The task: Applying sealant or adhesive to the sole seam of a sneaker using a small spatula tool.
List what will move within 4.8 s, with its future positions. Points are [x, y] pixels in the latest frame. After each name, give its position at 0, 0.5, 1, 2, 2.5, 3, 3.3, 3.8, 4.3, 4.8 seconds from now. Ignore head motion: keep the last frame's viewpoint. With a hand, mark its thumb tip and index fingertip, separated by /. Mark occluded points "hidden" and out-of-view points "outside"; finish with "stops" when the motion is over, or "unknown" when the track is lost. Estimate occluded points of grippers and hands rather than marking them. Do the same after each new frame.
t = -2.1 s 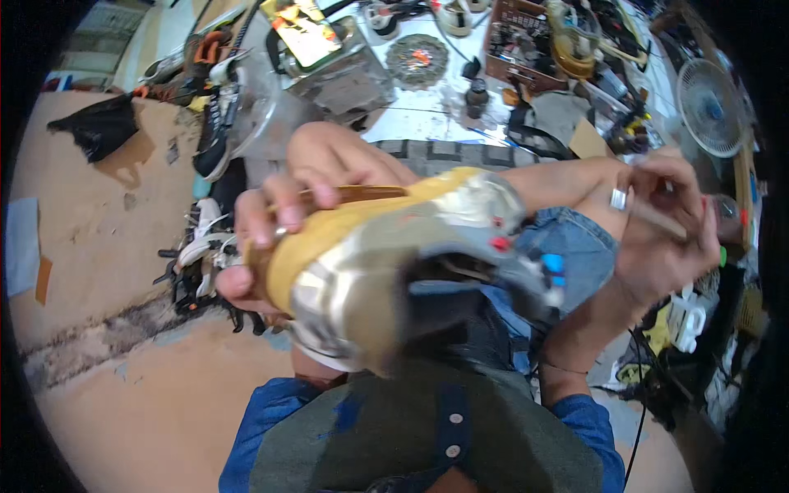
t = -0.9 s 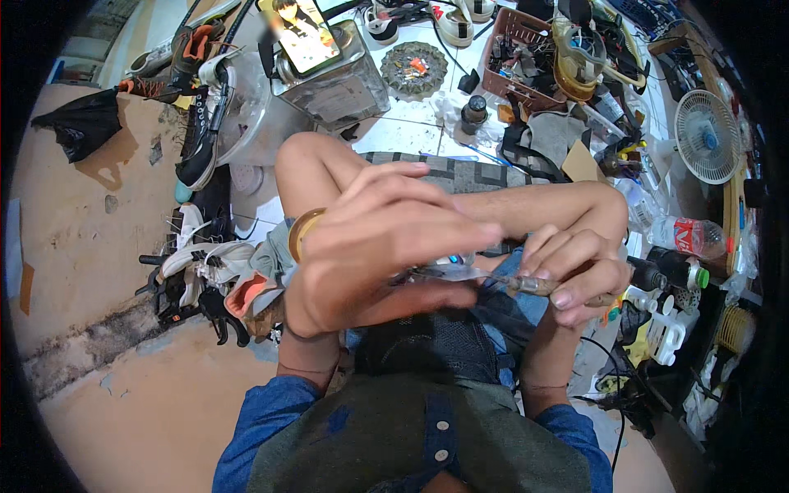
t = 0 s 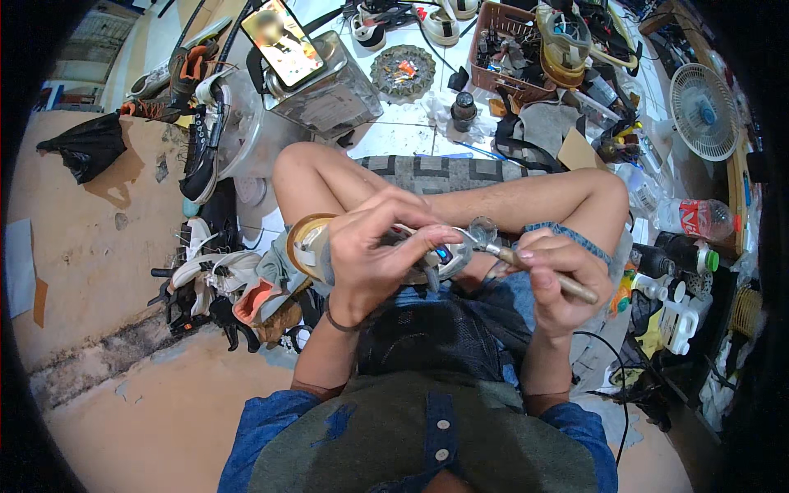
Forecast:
small wooden-handled spatula: [524, 261] [543, 246] [538, 214] [551, 259] [559, 282] [547, 286] [593, 273] [524, 212] [498, 225] [492, 227]
left hand: [438, 222]/[428, 219] [452, 258]/[468, 241] [267, 202]/[276, 222] [478, 272]/[466, 216] [488, 301]/[507, 282] [480, 283]/[455, 267] [441, 254]/[423, 254] [253, 151]/[268, 165] [235, 157]/[260, 171] [239, 157]/[248, 160]
right hand: [526, 268]/[525, 253] [566, 228]/[551, 233] [548, 208]/[537, 201] [585, 263]/[575, 244] [587, 299]/[575, 272] [582, 310]/[571, 276] [617, 286]/[600, 260] [521, 211]/[524, 207] [489, 231]/[501, 220] [484, 234]/[493, 220]

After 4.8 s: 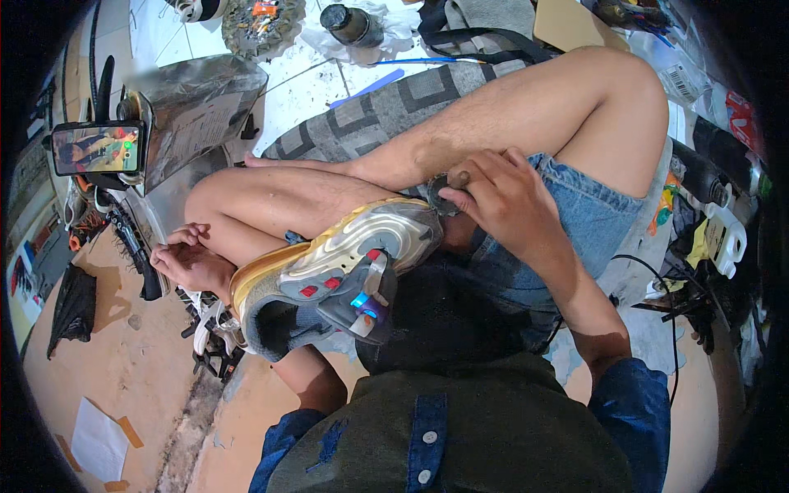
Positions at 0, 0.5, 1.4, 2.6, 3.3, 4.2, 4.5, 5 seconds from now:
grey sneaker with yellow sole: [333, 277] [333, 277] [326, 279] [317, 335] [308, 311] [311, 278] [310, 275] [357, 268]
small wooden-handled spatula: [457, 181] [482, 175] [506, 178] [335, 359] [310, 354] [290, 298] [282, 291] [341, 313]
left hand: [157, 255]/[167, 246] [162, 265]/[188, 257] [234, 306]/[233, 273] [244, 365]/[241, 331] [233, 336]/[230, 309] [327, 332]/[282, 300] [322, 321]/[281, 298] [349, 352]/[308, 347]
right hand: [448, 198]/[456, 170] [473, 180]/[492, 176] [497, 185]/[511, 180] [324, 366]/[321, 328] [297, 359]/[292, 324] [281, 306]/[276, 278] [275, 296]/[269, 274] [345, 322]/[319, 286]

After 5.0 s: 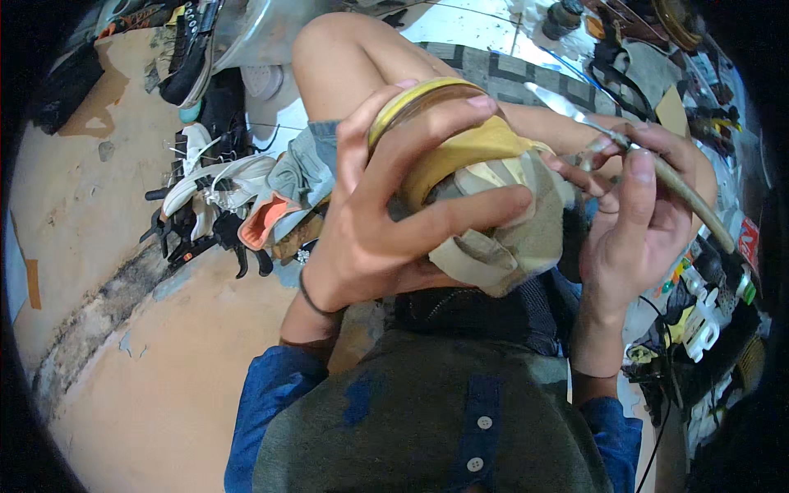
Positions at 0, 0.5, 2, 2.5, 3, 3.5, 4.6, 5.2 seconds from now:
grey sneaker with yellow sole: [471, 185] [512, 229] [522, 244] [529, 253] [536, 256] [535, 256] [536, 260] [543, 268]
small wooden-handled spatula: [641, 154] [660, 285] [641, 296] [650, 291] [645, 317] [634, 324] [640, 325] [646, 319]
left hand: [484, 249]/[507, 196] [491, 265]/[545, 271] [483, 285]/[526, 293] [488, 292]/[530, 301] [493, 298]/[531, 299] [496, 311]/[526, 288] [497, 318]/[528, 301] [503, 330]/[531, 309]
right hand: [640, 163]/[633, 126] [670, 292]/[661, 260] [611, 273]/[620, 258] [633, 294]/[629, 269] [602, 309]/[618, 290] [598, 305]/[618, 288] [598, 305]/[622, 297] [627, 314]/[629, 289]

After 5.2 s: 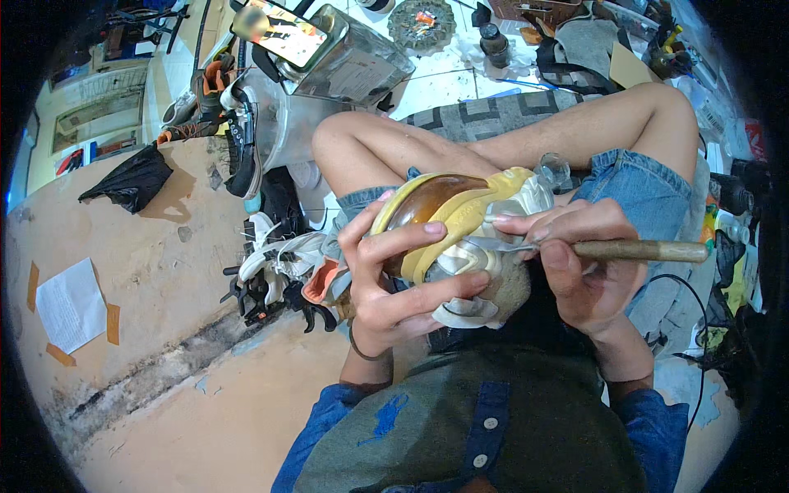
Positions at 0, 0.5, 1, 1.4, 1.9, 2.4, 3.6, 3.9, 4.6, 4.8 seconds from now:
small wooden-handled spatula: [582, 249] [566, 279] [578, 258] [588, 261] [573, 275] [577, 267] [546, 327] [566, 277] [565, 232] [568, 247]
left hand: [473, 308]/[479, 280] [467, 306]/[473, 279] [475, 304]/[475, 292] [467, 308]/[479, 302] [469, 304]/[477, 298] [465, 305]/[474, 298] [471, 311]/[468, 291] stops
right hand: [544, 248]/[550, 230] [502, 263]/[511, 245] [518, 257]/[527, 240] [537, 259]/[548, 244] [512, 272]/[524, 254] [528, 264]/[537, 251] [487, 296]/[506, 277] [496, 281]/[510, 259] [527, 241]/[529, 229] [523, 249]/[529, 234]

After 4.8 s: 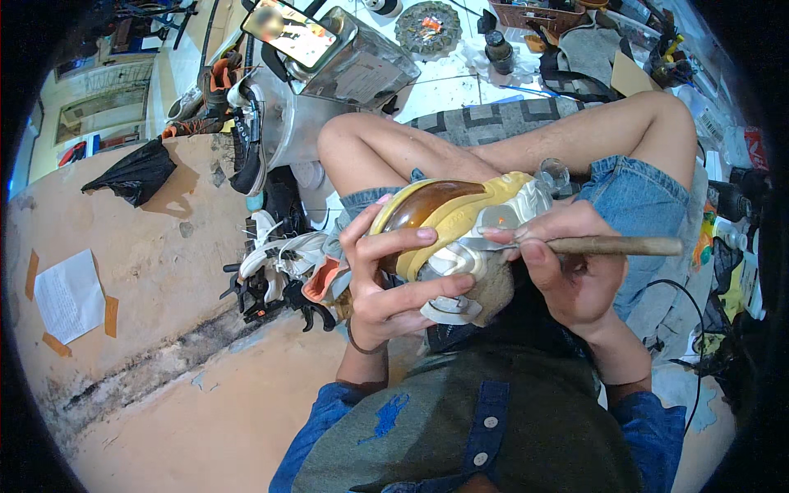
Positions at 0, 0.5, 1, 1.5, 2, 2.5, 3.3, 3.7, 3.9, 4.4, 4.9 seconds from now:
grey sneaker with yellow sole: [456, 240] [456, 241] [456, 242] [455, 242] [455, 243] [453, 238] [443, 237] [437, 214] [431, 208] [420, 199] [420, 199]
small wooden-handled spatula: [567, 245] [566, 245] [561, 253] [565, 267] [559, 256] [562, 249] [545, 221] [550, 163] [546, 157] [528, 191] [555, 224]
left hand: [469, 307]/[468, 284] [467, 307]/[468, 286] [466, 308]/[466, 288] [467, 309]/[467, 287] [466, 308]/[463, 286] [464, 303]/[459, 278] [458, 298]/[448, 268] [420, 266]/[398, 199] [410, 255]/[381, 191] [450, 206]/[416, 157] [429, 215]/[395, 186]
right hand: [524, 247]/[529, 233] [523, 247]/[526, 239] [513, 251]/[518, 240] [512, 261]/[527, 247] [506, 256]/[514, 247] [506, 244]/[514, 234] [494, 225]/[497, 221] [528, 165]/[517, 157] [523, 158]/[509, 150] [517, 189]/[499, 174] [538, 220]/[524, 205]

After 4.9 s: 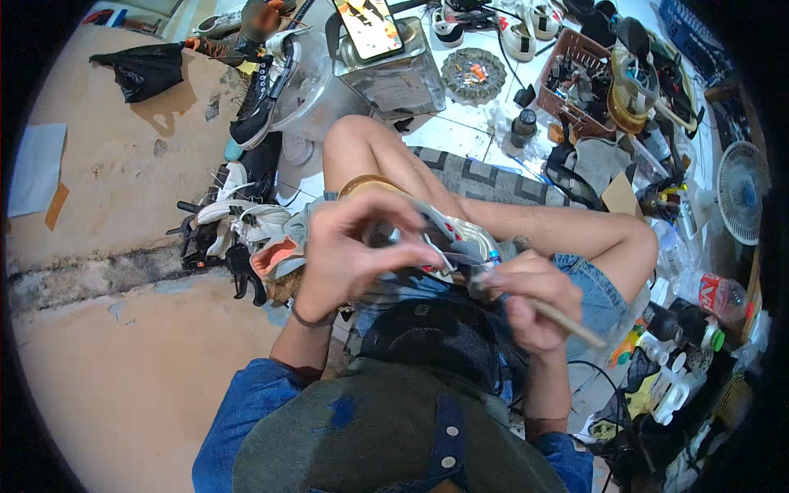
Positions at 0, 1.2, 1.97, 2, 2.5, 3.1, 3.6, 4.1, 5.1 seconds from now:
grey sneaker with yellow sole: [417, 232] [380, 274] [334, 318] [329, 318] [270, 316] [318, 281] [341, 252] [350, 234] [384, 228]
small wooden-handled spatula: [524, 299] [493, 243] [448, 369] [452, 367] [408, 334] [437, 235] [391, 232] [386, 218] [558, 254]
left hand: [421, 250]/[405, 214] [245, 295]/[276, 235] [204, 393]/[132, 325] [206, 397]/[133, 330] [149, 367]/[105, 344] [216, 341]/[173, 254] unknown
right hand: [512, 291]/[506, 276] [439, 271]/[424, 238] [390, 367]/[345, 381] [385, 367]/[339, 380] [337, 365]/[274, 348] [401, 297]/[364, 246] [378, 265]/[361, 226] [372, 252]/[362, 209] [549, 253]/[554, 247]

